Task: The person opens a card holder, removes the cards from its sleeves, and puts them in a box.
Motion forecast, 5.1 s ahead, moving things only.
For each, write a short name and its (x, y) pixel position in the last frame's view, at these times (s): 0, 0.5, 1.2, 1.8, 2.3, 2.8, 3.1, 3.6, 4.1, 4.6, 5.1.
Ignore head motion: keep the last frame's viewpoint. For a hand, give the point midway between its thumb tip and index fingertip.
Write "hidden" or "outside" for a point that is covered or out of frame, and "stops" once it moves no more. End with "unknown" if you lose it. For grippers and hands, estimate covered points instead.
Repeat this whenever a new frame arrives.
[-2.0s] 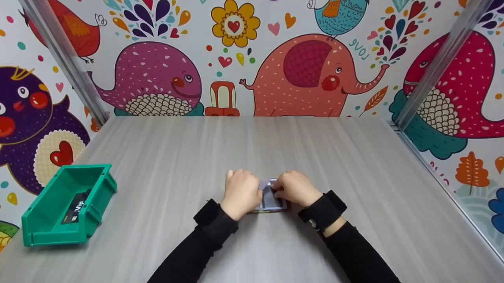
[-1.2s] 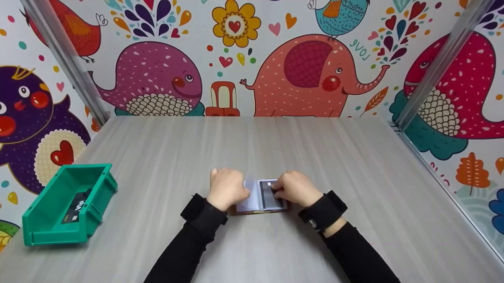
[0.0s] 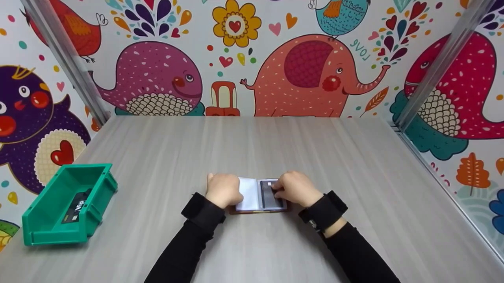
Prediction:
left hand: (235, 200) (234, 200) (232, 198) (234, 197) (234, 197) (234, 197) (233, 197) (234, 197) (243, 194) (251, 195) (253, 196)

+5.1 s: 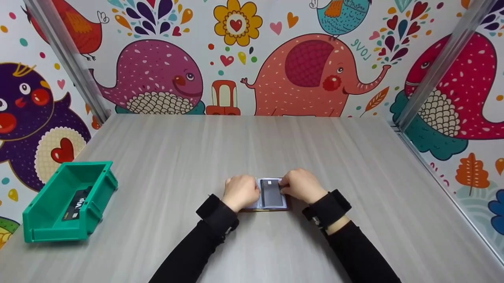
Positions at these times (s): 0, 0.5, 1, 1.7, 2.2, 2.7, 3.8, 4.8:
black chip card: (272, 193) (272, 193) (271, 193) (271, 193) (271, 193) (271, 192) (267, 192) (257, 190)

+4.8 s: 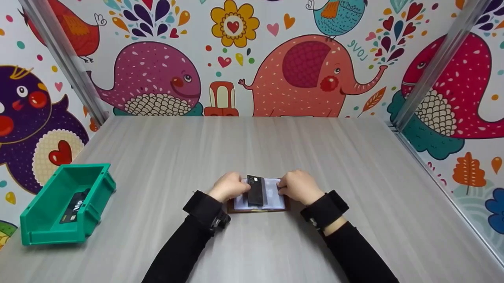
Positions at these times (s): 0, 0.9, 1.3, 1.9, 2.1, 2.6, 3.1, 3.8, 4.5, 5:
black chip card: (255, 191) (249, 187) (246, 186) (233, 184) (227, 183) (209, 179) (183, 170) (137, 169) (82, 174) (62, 181)
left hand: (243, 192) (235, 188) (232, 187) (219, 187) (212, 186) (197, 183) (171, 177) (123, 175) (64, 183) (43, 192)

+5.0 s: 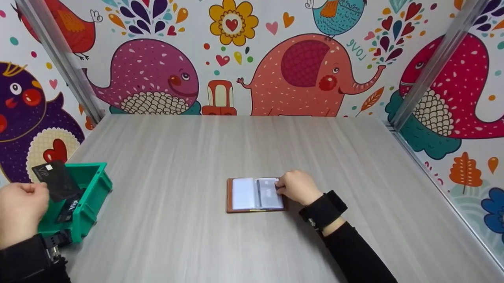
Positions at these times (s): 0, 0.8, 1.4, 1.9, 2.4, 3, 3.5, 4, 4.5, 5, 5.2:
black chip card: (57, 181) (70, 207) stops
left hand: (37, 192) (44, 193) (54, 186) (79, 175) (113, 169) (151, 162) (180, 162) (203, 166) (220, 173) (232, 181) (235, 184)

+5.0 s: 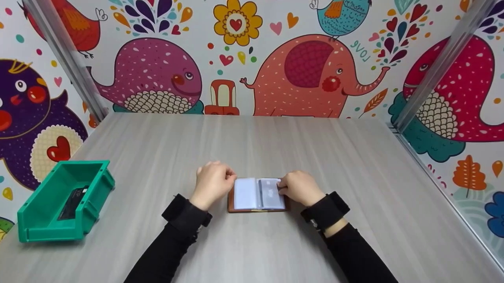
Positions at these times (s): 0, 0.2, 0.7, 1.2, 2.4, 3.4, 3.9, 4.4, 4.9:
left hand: (234, 180) (237, 183) (239, 190) (237, 195) stops
right hand: (279, 195) (280, 196) (280, 196) (280, 196) (277, 185) (278, 188) (278, 192) (277, 194) (280, 199)

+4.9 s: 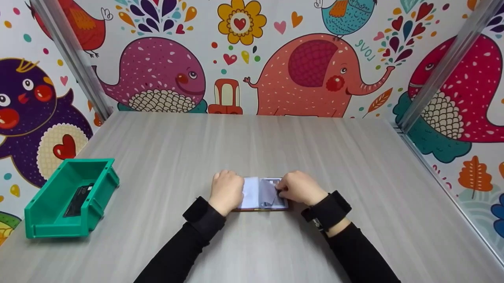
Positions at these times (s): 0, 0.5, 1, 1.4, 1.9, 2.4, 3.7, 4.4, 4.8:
brown card holder with clear sleeves: (260, 194) (260, 194) (260, 194) (260, 194) (261, 194) (267, 195) stops
left hand: (240, 196) (239, 195) (239, 195) (238, 196) (252, 187) (264, 195) (263, 200) stops

